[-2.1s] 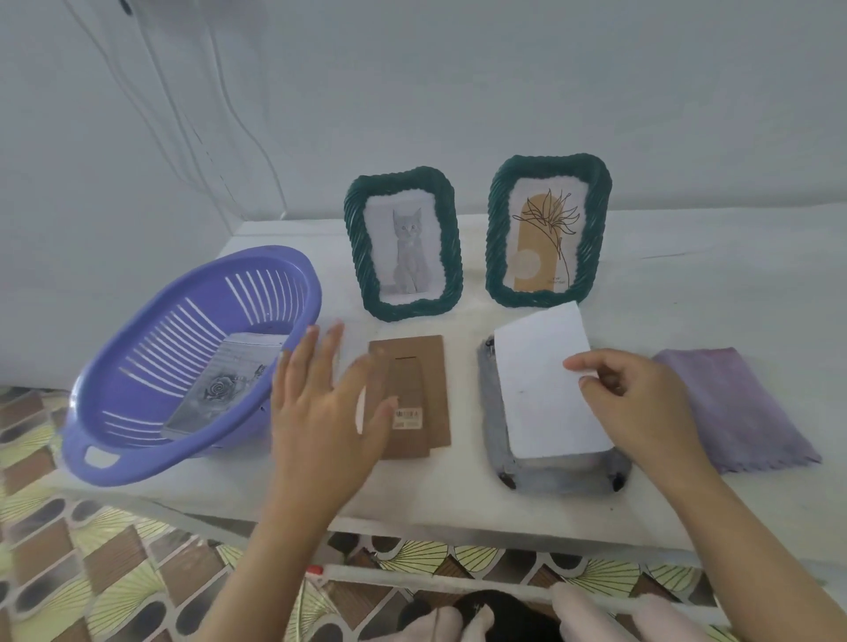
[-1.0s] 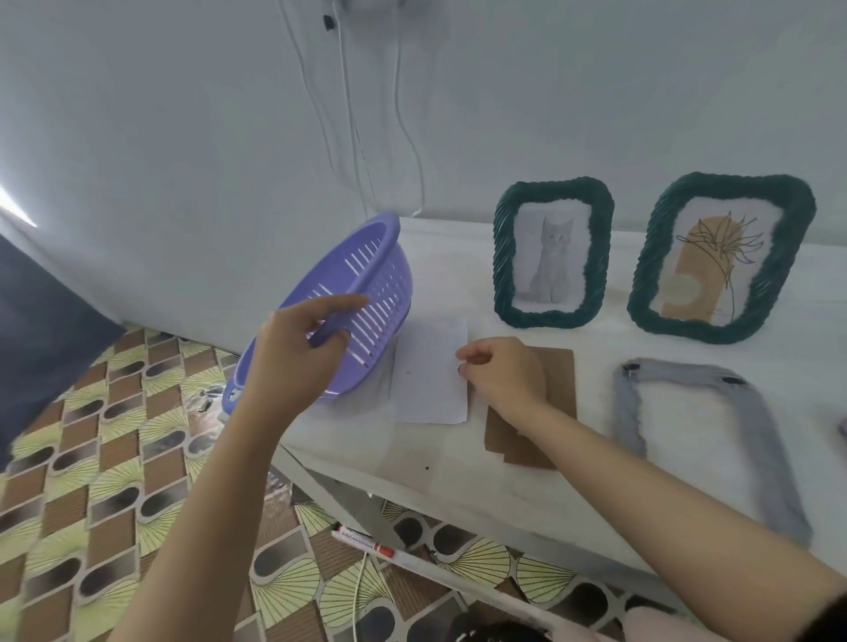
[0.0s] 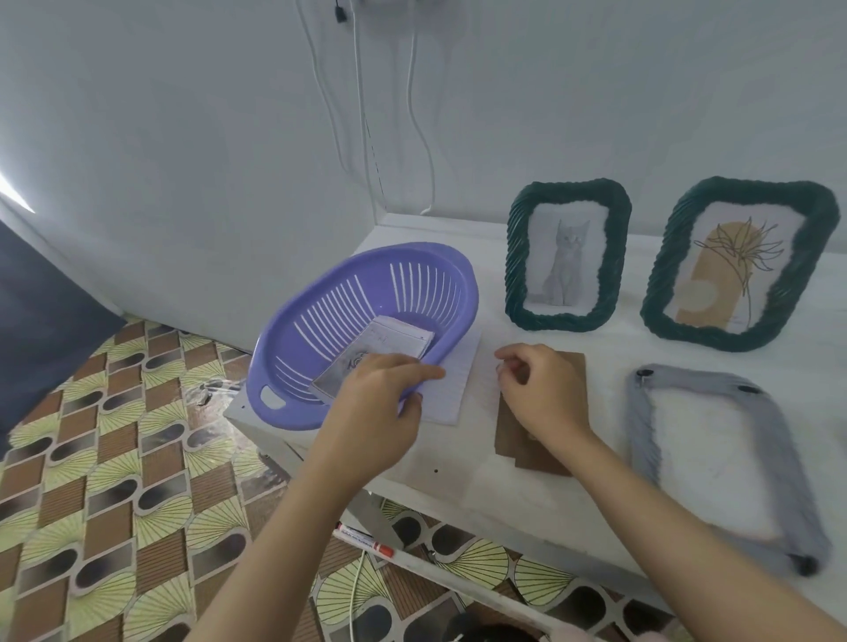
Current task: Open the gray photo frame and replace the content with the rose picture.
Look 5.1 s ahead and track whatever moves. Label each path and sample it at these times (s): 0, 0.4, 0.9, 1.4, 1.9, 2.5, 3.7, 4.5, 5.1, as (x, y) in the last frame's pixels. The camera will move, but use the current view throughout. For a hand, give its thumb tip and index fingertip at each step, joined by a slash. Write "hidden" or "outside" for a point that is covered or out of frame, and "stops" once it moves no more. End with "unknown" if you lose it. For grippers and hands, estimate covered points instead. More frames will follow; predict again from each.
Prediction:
rose picture: (375, 353) (375, 353) (375, 361) (374, 359) (386, 271) (581, 346) (731, 451) (721, 462) (726, 463)
left hand: (414, 386)/(446, 359) (388, 360)/(406, 335) (363, 355)/(341, 342) (341, 344)/(337, 339) (360, 261)/(346, 205) (512, 335)/(533, 312) (677, 424)/(693, 412) (691, 449)/(677, 414) (692, 451)/(688, 404)
right hand: (503, 363)/(495, 351) (495, 339)/(485, 331) (457, 318)/(485, 294) (456, 318)/(479, 290) (484, 310)/(494, 280) (621, 351)/(620, 321) (786, 462)/(795, 451) (776, 476)/(766, 440) (775, 475)/(768, 433)

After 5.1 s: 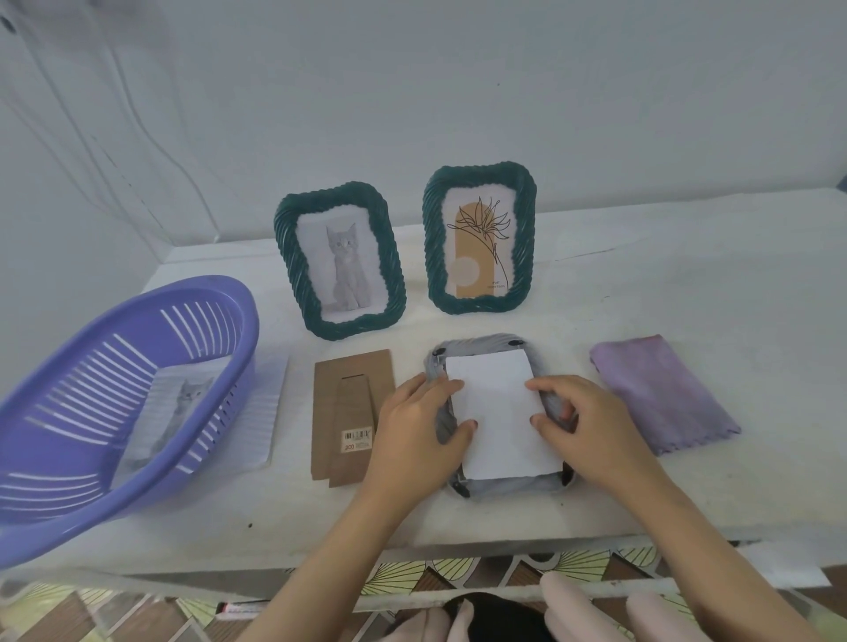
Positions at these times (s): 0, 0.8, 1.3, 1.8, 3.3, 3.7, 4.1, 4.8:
rose picture: (503, 413) (504, 414) (503, 414) (508, 409) (497, 416) (497, 416) (484, 413) (484, 413)
brown cardboard frame backing: (352, 416) (352, 416) (352, 416) (352, 416) (352, 416) (352, 416) (360, 395) (356, 399)
left hand: (472, 414)/(463, 372) (460, 420)/(458, 379) (460, 419)/(457, 383) (463, 411)/(460, 379) (464, 421)/(451, 371) (467, 426)/(450, 371) (377, 410)/(370, 374) (325, 434)/(325, 394)
right hand: (534, 410)/(525, 377) (534, 394)/(530, 369) (532, 395)/(518, 379) (532, 386)/(523, 368) (519, 400)/(520, 352) (515, 403)/(520, 361) (494, 382)/(490, 347) (386, 402)/(383, 354)

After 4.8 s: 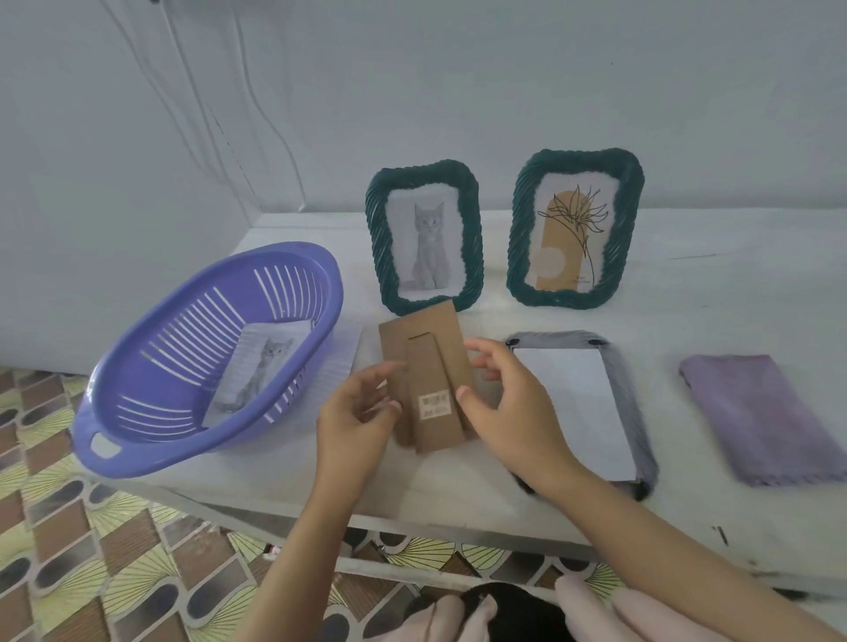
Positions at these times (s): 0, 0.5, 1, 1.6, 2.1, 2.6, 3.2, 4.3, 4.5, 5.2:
brown cardboard frame backing: (427, 377) (539, 375) (575, 408) (572, 414) (573, 417) (569, 415) (564, 415) (570, 418) stops
left hand: (395, 406)/(401, 368) (511, 397)/(504, 356) (559, 422)/(541, 372) (556, 427)/(536, 381) (573, 446)/(529, 375) (551, 422)/(527, 386) (515, 353)/(513, 332) (522, 392)/(539, 385) (539, 453)/(546, 427) (549, 492)/(542, 431)
right hand: (459, 384)/(461, 337) (581, 385)/(581, 360) (623, 418)/(621, 397) (620, 427)/(614, 395) (614, 429)/(611, 390) (613, 429)/(597, 383) (601, 362)/(603, 334) (611, 388)/(595, 363) (635, 474)/(613, 438) (630, 496)/(610, 458)

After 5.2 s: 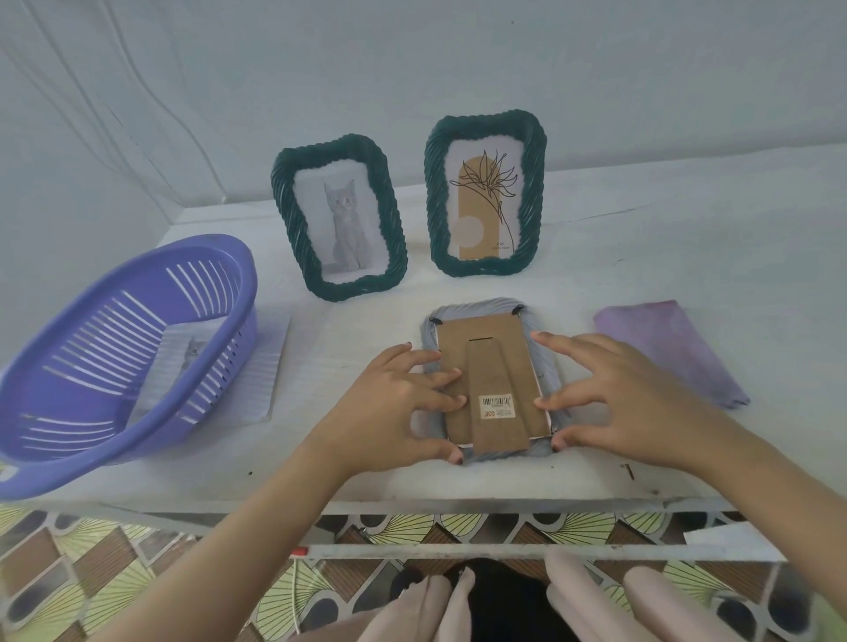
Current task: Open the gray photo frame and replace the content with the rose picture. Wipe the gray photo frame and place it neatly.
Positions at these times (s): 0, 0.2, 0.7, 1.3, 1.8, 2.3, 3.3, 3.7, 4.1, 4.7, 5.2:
brown cardboard frame backing: (491, 381) (492, 381) (492, 381) (491, 380) (491, 381) (461, 337) hidden hidden hidden hidden hidden
gray photo frame: (494, 380) (493, 380) (494, 378) (494, 378) (495, 380) (473, 345) (494, 377) (493, 376) (483, 379) stops
purple cloth: (672, 352) (672, 352) (672, 352) (672, 352) (672, 352) (672, 352) (671, 355) (660, 340) (501, 366) (483, 333) (493, 352)
left hand: (466, 455)/(465, 397) (468, 446)/(460, 407) (461, 434)/(461, 404) (462, 436)/(465, 403) (484, 419)/(473, 362) (512, 312)/(470, 260) (469, 393)/(457, 348) (478, 447)/(451, 341) (470, 445)/(423, 333) (471, 449)/(405, 326) (472, 450)/(407, 328)
right hand: (541, 448)/(525, 415) (540, 444)/(528, 418) (543, 446)/(529, 423) (543, 424)/(542, 425) (543, 403)/(548, 347) (588, 312)/(532, 289) (609, 357)/(600, 330) (644, 343)/(632, 306) (488, 391)/(467, 347) (468, 351)/(455, 316) (486, 370)/(466, 340)

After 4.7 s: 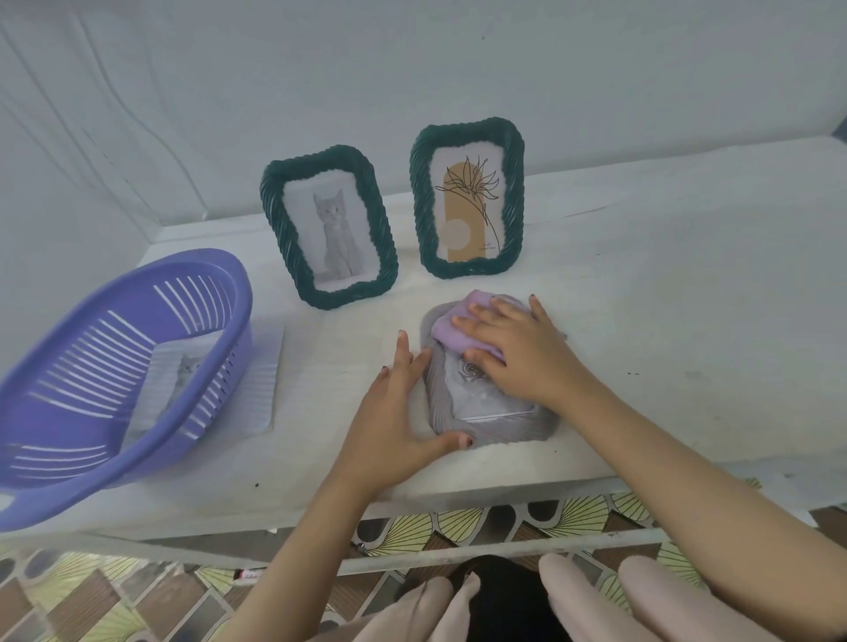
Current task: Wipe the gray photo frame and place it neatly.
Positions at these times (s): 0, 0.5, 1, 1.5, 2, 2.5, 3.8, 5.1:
rose picture: (482, 377) (482, 377) (482, 377) (482, 377) (482, 377) (482, 377) (532, 361) (651, 181)
gray photo frame: (488, 372) (489, 371) (487, 370) (484, 370) (486, 371) (489, 370) (523, 364) (624, 203)
purple cloth: (479, 328) (491, 345) (473, 332) (475, 388) (504, 340) (628, 344) (643, 355) (643, 355)
left hand: (479, 439)/(405, 325) (479, 439)/(408, 326) (479, 439)/(397, 326) (479, 438)/(398, 323) (479, 440)/(401, 328) (478, 436)/(425, 337) (459, 338)/(483, 328) (578, 191)/(572, 132)
right hand: (466, 347)/(450, 314) (485, 363)/(464, 337) (462, 348)/(446, 296) (472, 405)/(458, 334) (502, 349)/(511, 281) (603, 346)/(620, 316) (587, 368)/(606, 294) (697, 149)/(706, 108)

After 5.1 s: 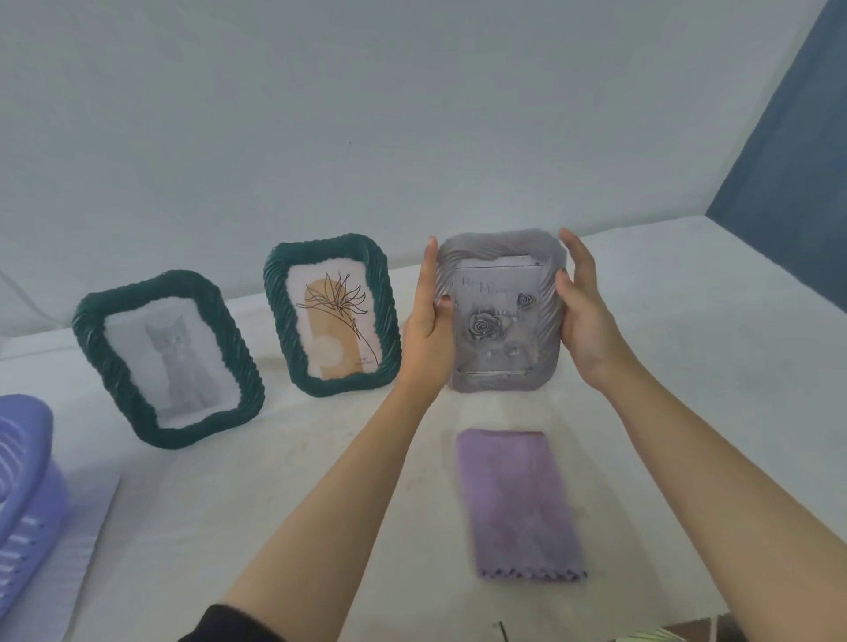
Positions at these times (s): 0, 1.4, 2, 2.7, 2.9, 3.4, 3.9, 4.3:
purple plastic basket: (24, 496) (24, 496) (24, 496) (24, 496) (24, 496) outside (6, 488) (10, 483)
white paper insert: (66, 556) (66, 556) (66, 556) (66, 556) (66, 556) (55, 570) (50, 567) (37, 566)
gray photo frame: (500, 311) (491, 299) (495, 300) (478, 320) (478, 320) (478, 320) hidden hidden
left hand: (444, 308)/(430, 249) (429, 339)/(422, 273) (433, 353)/(429, 283) (157, 572)/(187, 534) outside outside outside outside
right hand: (551, 270)/(555, 228) (560, 250)/(545, 232) (557, 303)/(562, 258) (353, 495)/(328, 472) (200, 551)/(171, 531) (71, 541)/(79, 480) (50, 547)/(74, 451) (53, 542)/(62, 438)

